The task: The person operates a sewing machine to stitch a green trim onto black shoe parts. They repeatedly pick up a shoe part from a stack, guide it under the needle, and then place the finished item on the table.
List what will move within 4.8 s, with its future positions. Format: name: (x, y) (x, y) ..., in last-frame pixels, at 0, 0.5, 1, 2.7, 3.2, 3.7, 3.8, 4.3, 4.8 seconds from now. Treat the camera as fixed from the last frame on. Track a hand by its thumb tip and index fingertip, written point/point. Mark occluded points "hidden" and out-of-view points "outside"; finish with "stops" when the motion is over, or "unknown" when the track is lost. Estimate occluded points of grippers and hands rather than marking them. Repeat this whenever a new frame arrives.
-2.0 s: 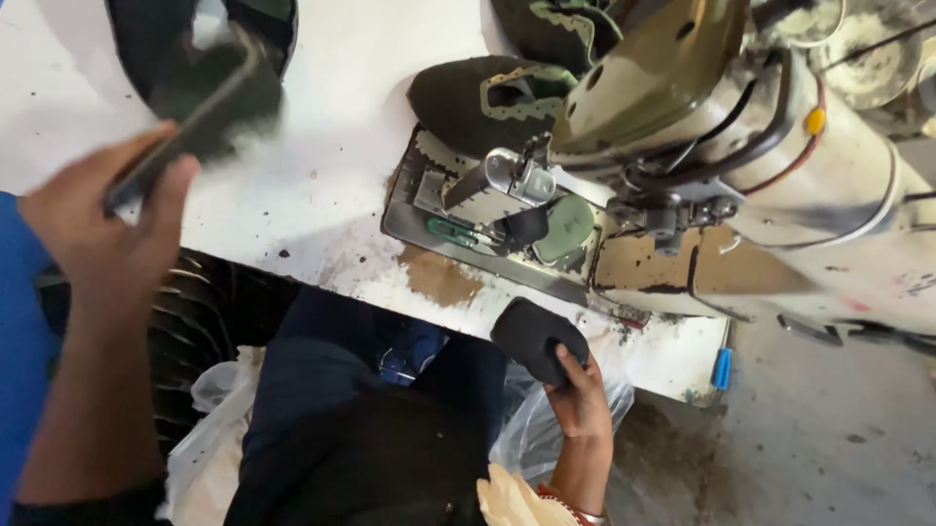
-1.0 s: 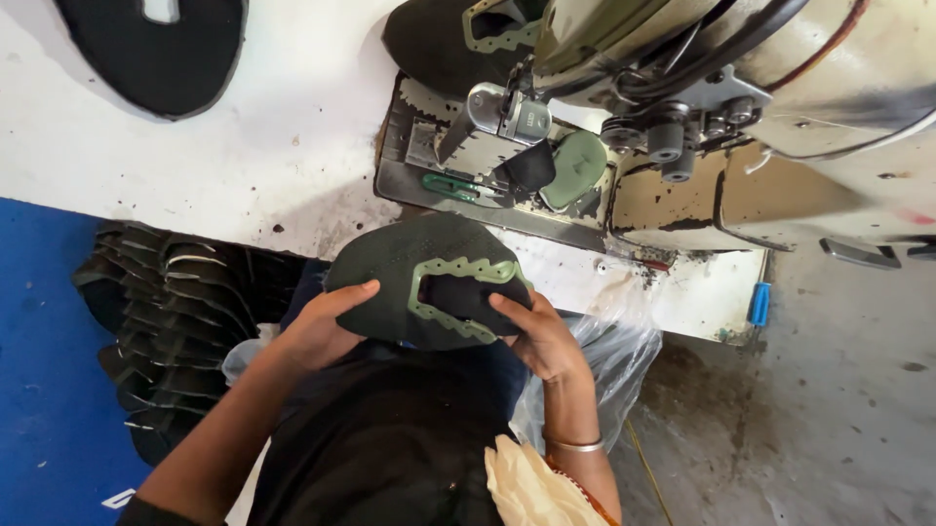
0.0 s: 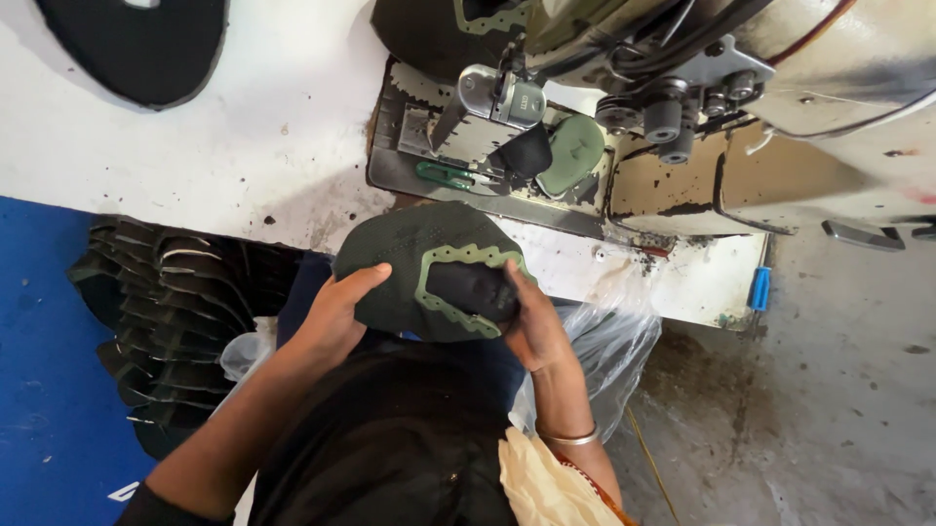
black shoe upper with green trim: (421, 270) (468, 159) (458, 111) (452, 97) (461, 90) (466, 84) (475, 89) outside (429, 10)
black shoe tongue: (471, 289) (524, 197) (514, 142) (514, 104) (525, 100) hidden hidden hidden hidden
left hand: (384, 272)/(402, 252) (422, 152)/(435, 129) (424, 92)/(434, 71) (455, 113)/(439, 82) (461, 113)/(448, 90) (453, 68)/(463, 83) (454, 71)/(462, 77) (450, 2)/outside (409, 34)/outside
right hand: (512, 263)/(481, 257) (587, 174)/(562, 168) (569, 154)/(580, 118) (782, 214)/(792, 224) unknown

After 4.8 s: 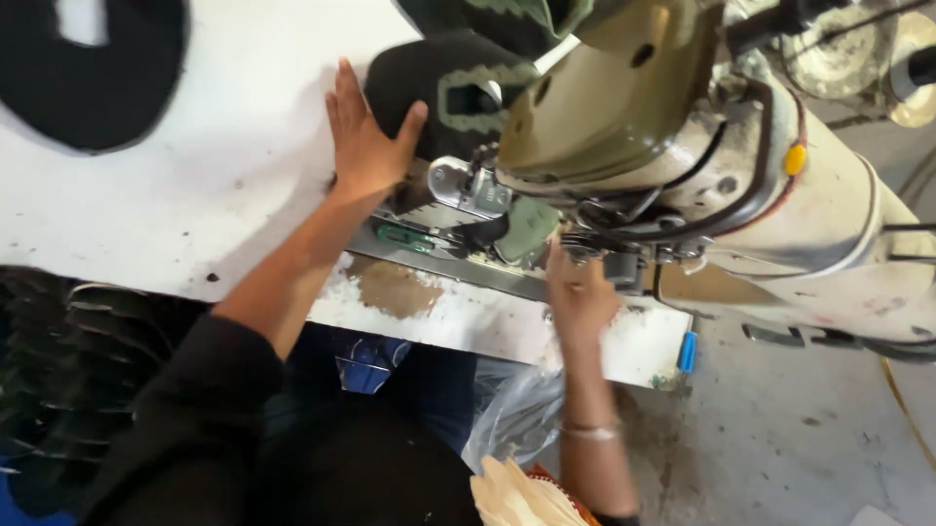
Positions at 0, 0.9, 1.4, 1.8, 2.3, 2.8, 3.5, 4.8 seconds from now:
black shoe upper with green trim: (443, 96) (462, 92) stops
black shoe upper with green trim: (88, 61) (123, 86) (360, 311) (379, 332) (385, 330) (396, 320) (458, 193) (462, 184)
black shoe tongue: (481, 232) (521, 333) (483, 337) (438, 351) (435, 349) (447, 342) (514, 224) (519, 202)
left hand: (420, 110)/(347, 65) (123, 189)/(120, 156) (288, 307)/(302, 288) (330, 327)/(361, 317) (339, 330)/(368, 312) (354, 318)/(375, 298) (432, 170)/(447, 149) (456, 220)/(451, 196)
right hand: (556, 252)/(577, 252) (536, 345)/(544, 321) (491, 341)/(493, 320) (463, 353)/(452, 334) (454, 350)/(444, 326) (495, 328)/(470, 315) (600, 215)/(565, 208) (662, 300)/(679, 312)

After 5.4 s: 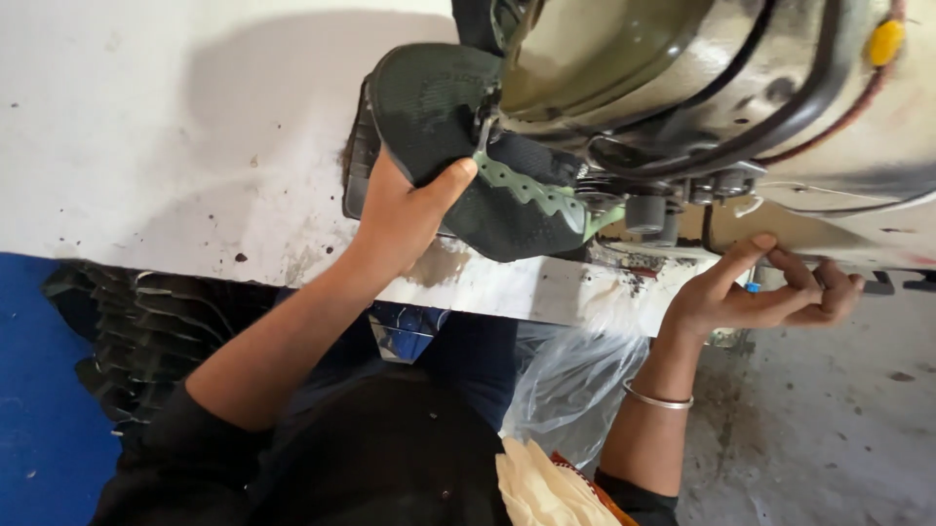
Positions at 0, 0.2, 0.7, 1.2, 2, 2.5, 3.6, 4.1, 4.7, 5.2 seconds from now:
black shoe upper with green trim: (471, 153) (462, 146) (459, 130) (471, 132) (457, 26) (322, 40) stops
stack of nested black shoe uppers: hidden hidden hidden hidden hidden hidden (160, 352) (151, 364) outside outside
left hand: (467, 164)/(456, 128) (455, 154)/(441, 113) (453, 156)/(447, 120) (453, 124)/(460, 100) (440, 62)/(425, 61) (353, 266)/(329, 240) (231, 340)/(174, 387) (197, 371)/(170, 388) (26, 479)/outside (108, 349)/(48, 345)
right hand: (767, 236)/(761, 257) (761, 233)/(756, 255) (791, 259)/(807, 257) outside outside unknown

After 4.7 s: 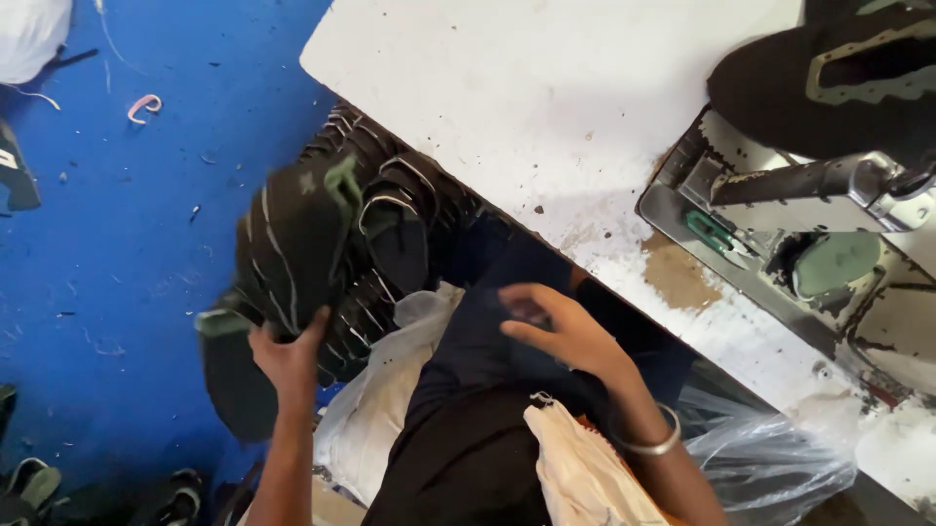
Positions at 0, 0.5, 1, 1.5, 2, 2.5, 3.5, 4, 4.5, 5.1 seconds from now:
stack of nested black shoe uppers: (290, 263) (481, 152) (494, 50) outside stops
stack of nested black shoe uppers: (366, 292) (366, 292) (366, 292) (366, 292) (370, 247) (392, 219) (469, 30) hidden hidden hidden
left hand: (326, 313)/(296, 305) (477, 250)/(457, 226) (522, 133)/(503, 78) (465, 217)/(449, 205) (439, 200)/(423, 182) (376, 241)/(375, 227) (498, 103)/(485, 64) unknown
right hand: (510, 332)/(509, 292) (616, 176)/(594, 161) (564, 99)/(573, 84) (648, 242)/(643, 237) (631, 236)/(633, 240) (634, 224)/(633, 230) (649, 327)/(641, 323) (686, 433)/(685, 420) (661, 399)/(675, 399) (643, 384)/(646, 396)

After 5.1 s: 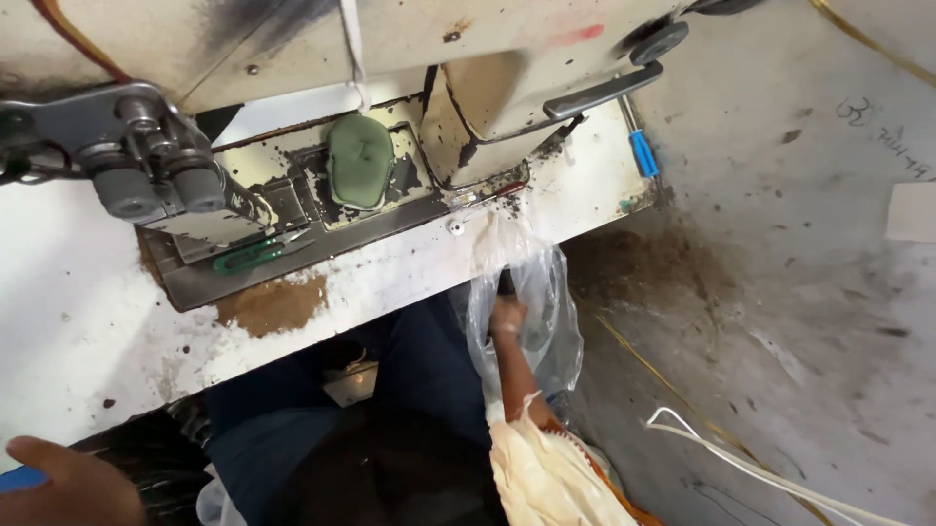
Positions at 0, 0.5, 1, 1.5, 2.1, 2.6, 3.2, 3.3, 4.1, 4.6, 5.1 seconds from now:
bunch of black and green shoe tongues: (506, 285) (514, 322) (256, 206) (211, 213) stops
black shoe upper with green trim: hidden hidden outside outside outside (213, 378) (206, 389) (204, 393) (213, 391) (227, 377) (197, 314)
black shoe tongue: hidden hidden hidden (423, 203) (407, 287) (403, 305) (325, 357) (325, 356) (305, 360) (313, 359) (318, 308)
left hand: (33, 452)/(29, 464) (129, 389)/(97, 386) (157, 411)/(127, 399) (15, 466)/outside outside (143, 421)/(150, 389) (175, 409)/(214, 366) (173, 413)/(223, 369) (194, 404)/(232, 367) (209, 396)/(230, 366) (187, 338)/(213, 307)
right hand: (491, 290)/(509, 290) (538, 344)/(565, 295) (343, 183)/(401, 123) (430, 200)/(459, 187) (429, 281)/(420, 258) (422, 297)/(413, 273) (343, 350)/(332, 333) (342, 347)/(332, 334) (313, 348)/(303, 328) (329, 321)/(317, 315) (340, 267)/(331, 250)

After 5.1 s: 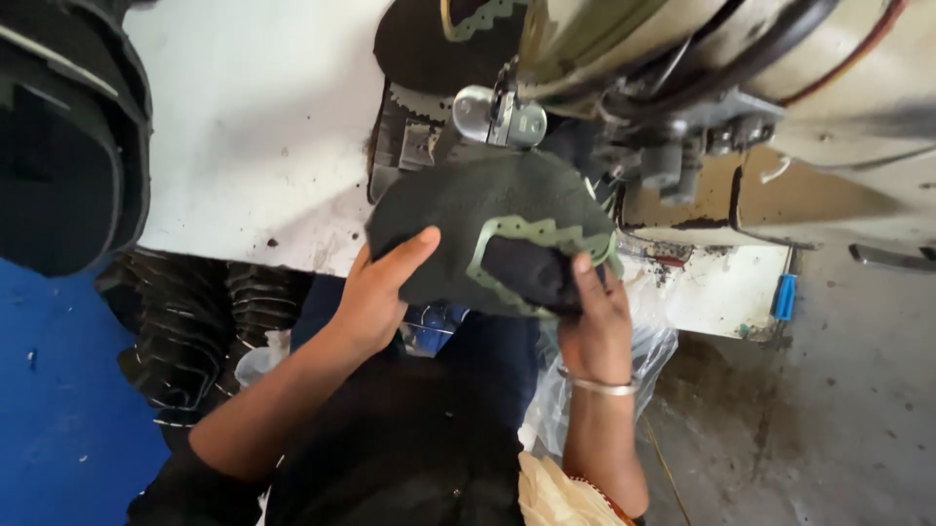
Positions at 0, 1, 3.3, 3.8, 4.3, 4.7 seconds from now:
black shoe upper with green trim: (480, 234) (468, 139) (495, 112) outside (432, 24) (486, 23)
black shoe tongue: (531, 273) (524, 149) hidden hidden hidden hidden
left hand: (426, 237)/(445, 219) (482, 175)/(473, 135) (473, 97)/(470, 85) outside/(489, 11) (415, 37)/(381, 18) (318, 255)/(303, 236)
right hand: (586, 257)/(565, 231) (622, 168)/(609, 168) outside outside (910, 273)/(931, 255) (566, 241)/(584, 220)

